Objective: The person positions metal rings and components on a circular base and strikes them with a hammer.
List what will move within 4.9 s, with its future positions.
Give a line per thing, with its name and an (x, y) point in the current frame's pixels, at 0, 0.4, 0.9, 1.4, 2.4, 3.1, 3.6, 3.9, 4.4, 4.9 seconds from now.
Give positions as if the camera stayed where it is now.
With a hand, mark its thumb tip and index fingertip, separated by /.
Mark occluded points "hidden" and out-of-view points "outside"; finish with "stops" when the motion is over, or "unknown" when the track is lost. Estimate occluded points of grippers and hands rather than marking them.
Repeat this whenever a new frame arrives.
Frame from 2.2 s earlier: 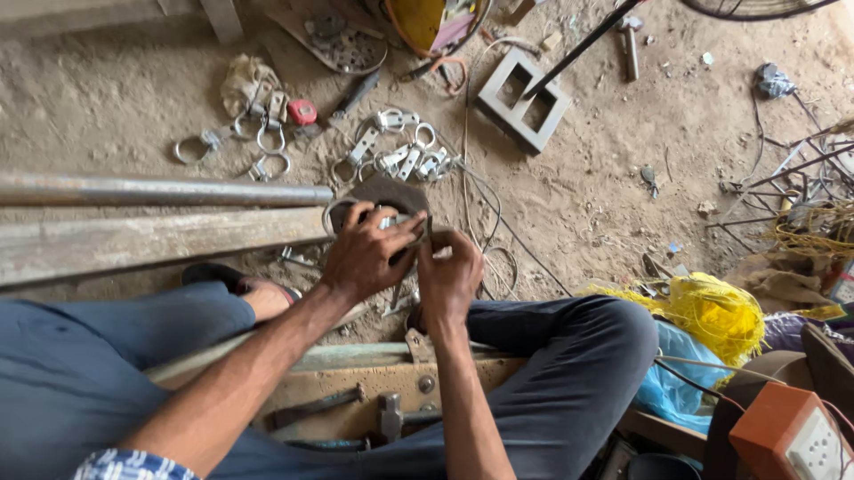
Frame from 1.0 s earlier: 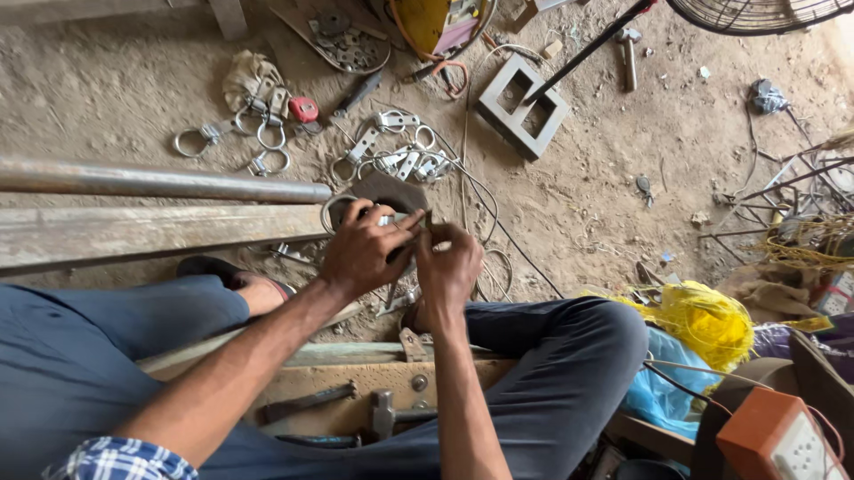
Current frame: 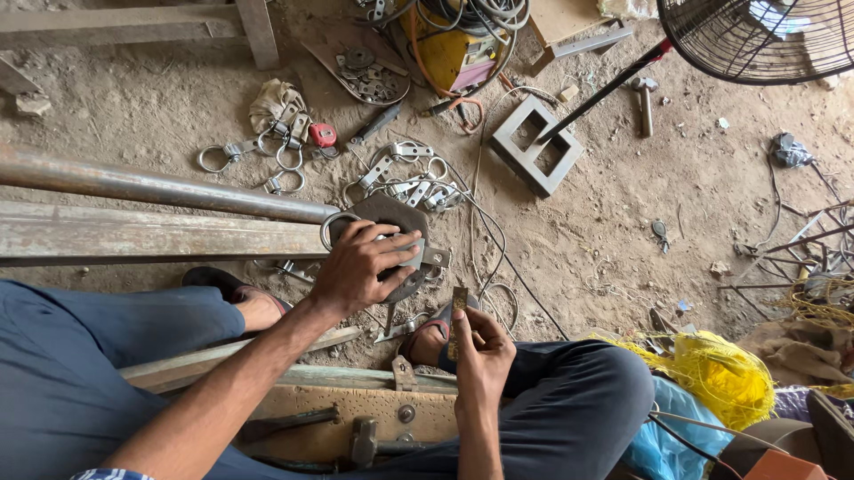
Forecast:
short yellowish hacksaw blade piece: (458, 319) (456, 318) (448, 318) (439, 270) (430, 259) (433, 261) (426, 261) (430, 260) (429, 256) (483, 318)
right hand: (459, 314)/(459, 308) (461, 313)/(459, 308) (451, 316)/(457, 305) (438, 270)/(445, 264) (432, 254)/(437, 256) (432, 258)/(434, 261) (426, 259)/(430, 262) (429, 256)/(432, 261) (430, 254)/(434, 258) (483, 313)/(481, 316)

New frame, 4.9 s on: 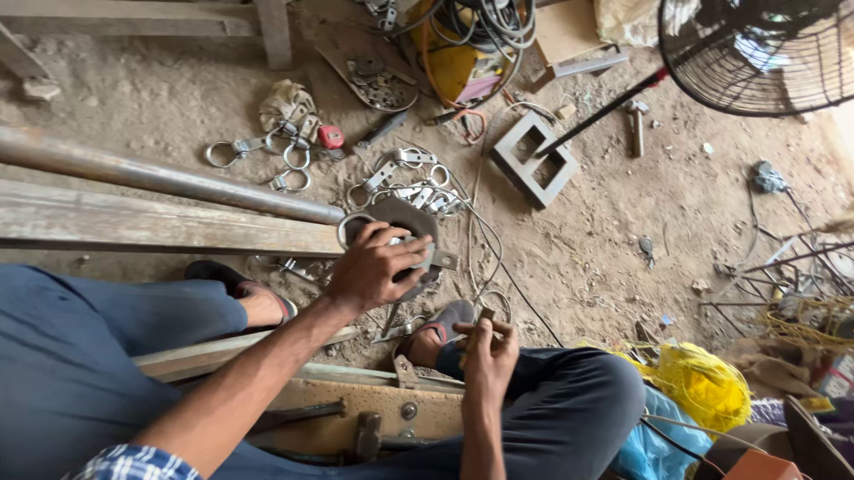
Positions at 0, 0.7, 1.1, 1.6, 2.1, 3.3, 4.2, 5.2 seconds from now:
short yellowish hacksaw blade piece: (484, 325) (467, 305) (451, 291) (435, 263) (432, 264) (464, 296) (432, 257) (454, 304)
right hand: (484, 320)/(482, 323) (471, 308)/(474, 293) (449, 296)/(454, 292) (431, 262)/(435, 263) (431, 269)/(435, 272) (461, 300)/(467, 292) (426, 260)/(435, 264) (452, 313)/(458, 302)

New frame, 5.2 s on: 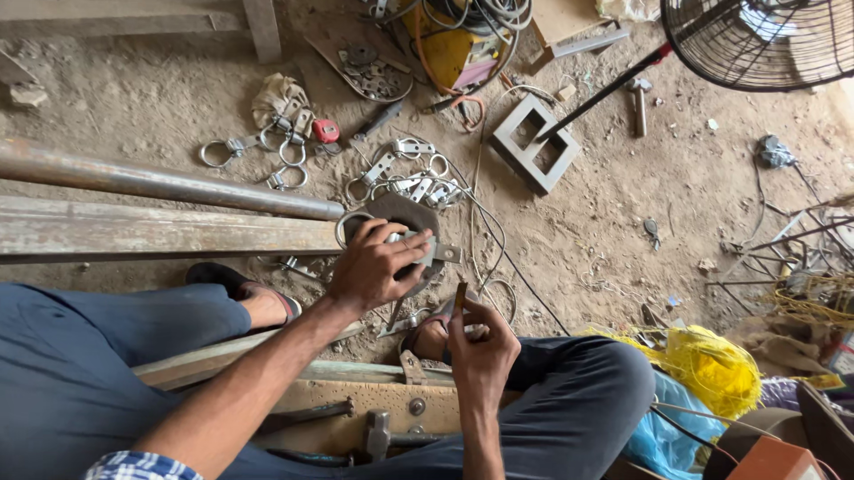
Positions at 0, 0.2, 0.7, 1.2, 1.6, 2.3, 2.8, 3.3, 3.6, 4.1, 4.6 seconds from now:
short yellowish hacksaw blade piece: (459, 304) (468, 308) (454, 294) (446, 264) (437, 257) (435, 253) (433, 258) (429, 275) (464, 341) (427, 358) (573, 395)
small grey metal plate: (423, 249) (424, 249) (424, 248) (425, 249) (421, 244) (419, 240) (417, 244) (421, 248) (419, 255) (412, 361) (554, 387)
left hand: (424, 268)/(424, 251) (424, 268)/(425, 250) (425, 267)/(427, 250) (428, 270)/(428, 249) (428, 268)/(427, 249) (425, 269)/(424, 250) (426, 265)/(424, 244) (425, 269)/(422, 253) (426, 269)/(426, 243) (413, 381)/(437, 332) (402, 351)/(422, 323)
right hand: (457, 313)/(463, 301) (468, 316)/(473, 306) (456, 303)/(459, 294) (442, 270)/(449, 263) (430, 267)/(435, 263) (432, 265)/(431, 269) (433, 253)/(432, 258) (428, 270)/(432, 274) (468, 345)/(470, 334) (433, 350)/(440, 321) (571, 405)/(578, 392)

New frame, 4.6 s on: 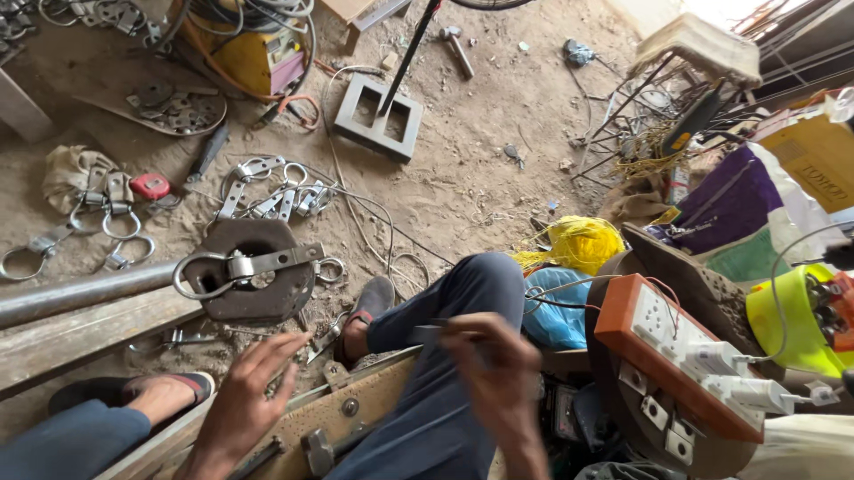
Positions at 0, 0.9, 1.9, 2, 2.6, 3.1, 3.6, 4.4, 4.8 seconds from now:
short sledge hammer with dark handle: (328, 449) (328, 449) (337, 443) (323, 427) (324, 344) (412, 339) (409, 331) (409, 327) (395, 336)
steel chisel: (258, 460) (258, 460) (269, 404) (239, 375) (182, 345) (241, 255) stops
left hand: (301, 372)/(307, 337) (276, 384)/(276, 372) (254, 403)/(266, 398) (206, 386)/(227, 366) (164, 353)/(169, 331) (244, 251)/(239, 243) (251, 253)/(244, 248) (249, 252)/(240, 245) (259, 252)/(248, 248)
right hand: (449, 339)/(450, 324) (514, 358)/(517, 347) (357, 439)/(340, 417) (344, 434)/(332, 416) (319, 357)/(331, 316) (414, 315)/(400, 330) (413, 314)/(396, 323) (416, 308)/(396, 314) (415, 305)/(394, 302)

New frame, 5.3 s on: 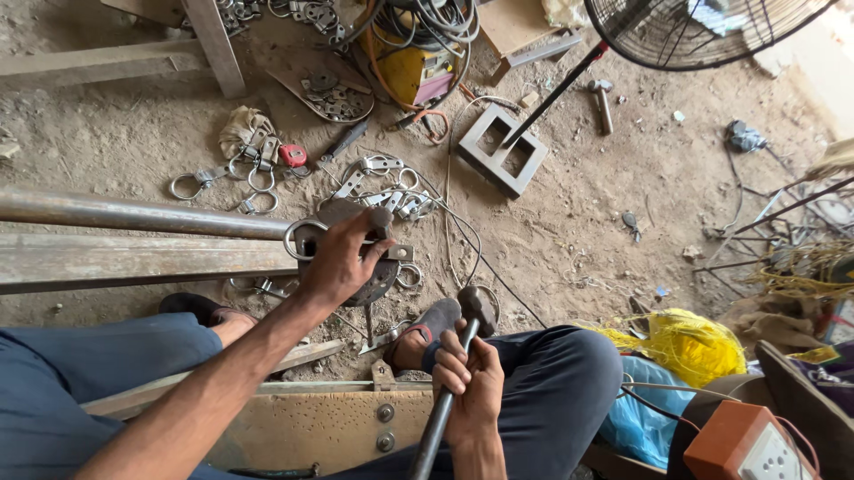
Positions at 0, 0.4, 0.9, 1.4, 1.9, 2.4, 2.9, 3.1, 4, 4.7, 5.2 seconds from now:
short sledge hammer with dark handle: (456, 367) (449, 321) (445, 253) (492, 377) (484, 367) (482, 368) (483, 367) (482, 368) (474, 357) (429, 258) (426, 258)
steel chisel: (375, 229) (388, 231) (394, 232) (368, 213) (351, 239) (357, 239) (361, 231) (363, 231) (244, 202) (250, 226) (240, 222)
metal ring clamp with flat strap: (347, 245) (347, 245) (347, 245) (347, 245) (347, 245) (347, 245) (347, 245) (347, 245) (347, 245) (332, 235) (326, 240)
left hand: (394, 237)/(390, 230) (399, 239)/(396, 229) (398, 237)/(399, 233) (375, 214)/(376, 213) (365, 247)/(361, 238) (371, 247)/(367, 240) (378, 242)/(372, 234) (380, 243)/(375, 235) (272, 215)/(273, 216) (288, 234)/(266, 236) (255, 228)/(262, 237)
right hand: (477, 335)/(463, 325) (445, 315)/(430, 323) (464, 272)/(480, 250) (502, 373)/(475, 380) (495, 364)/(466, 374) (492, 364)/(464, 372) (491, 363)/(465, 374) (492, 363)/(465, 373) (455, 345)/(456, 358) (403, 246)/(423, 257) (404, 242)/(412, 256)

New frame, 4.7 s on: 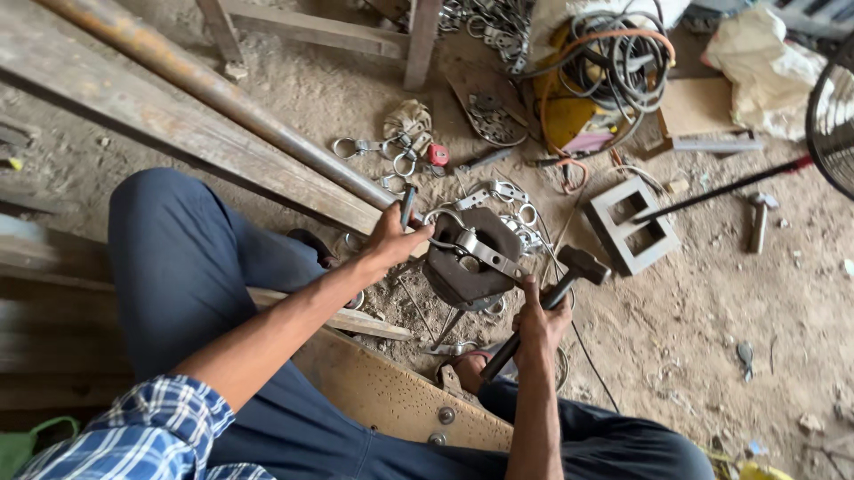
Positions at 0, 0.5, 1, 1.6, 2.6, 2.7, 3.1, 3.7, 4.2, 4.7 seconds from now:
steel chisel: (407, 209) (414, 203) (496, 231) (507, 237) (494, 232) (495, 231) (497, 233) (502, 237) stops
left hand: (433, 228)/(414, 222) (423, 213)/(423, 222) (501, 237)/(507, 234) (512, 247)/(512, 237) (505, 255)/(504, 244) (505, 254)/(502, 238) (506, 255)/(504, 236) (509, 259)/(511, 237) (508, 261)/(519, 238) (507, 258)/(511, 246)
right hand: (528, 280)/(541, 298) (529, 277)/(529, 293) (525, 277)/(528, 294) (524, 276)/(524, 295) (528, 276)/(526, 290) (530, 276)/(527, 290) (527, 275)/(525, 292) (525, 276)/(522, 291) (525, 278)/(522, 294) (564, 306)/(540, 311)

